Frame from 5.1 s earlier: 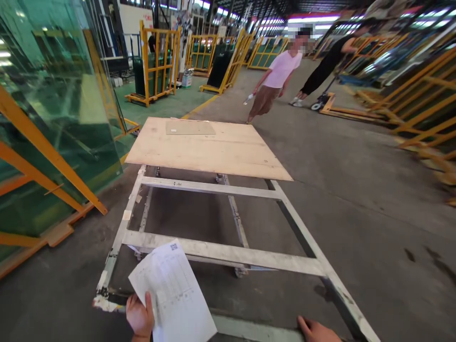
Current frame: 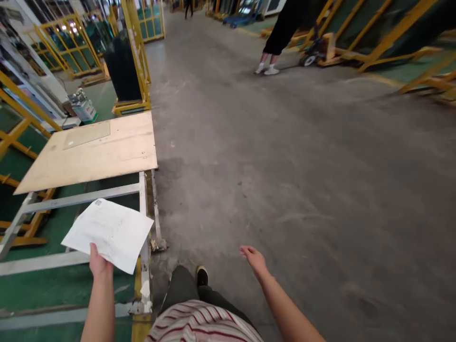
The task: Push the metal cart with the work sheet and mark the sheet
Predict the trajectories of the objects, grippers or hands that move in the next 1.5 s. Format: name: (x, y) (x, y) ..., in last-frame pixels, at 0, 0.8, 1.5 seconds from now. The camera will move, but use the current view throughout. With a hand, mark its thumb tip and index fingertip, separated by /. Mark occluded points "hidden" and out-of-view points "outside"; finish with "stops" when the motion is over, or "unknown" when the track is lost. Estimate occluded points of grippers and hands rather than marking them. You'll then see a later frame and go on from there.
white paper work sheet: (109, 233) (125, 159) (139, 159)
left hand: (93, 243)/(95, 238) (132, 160)/(133, 158) (136, 160)/(136, 165)
right hand: (243, 247)/(239, 249) (164, 157)/(164, 160) (162, 159)/(163, 160)

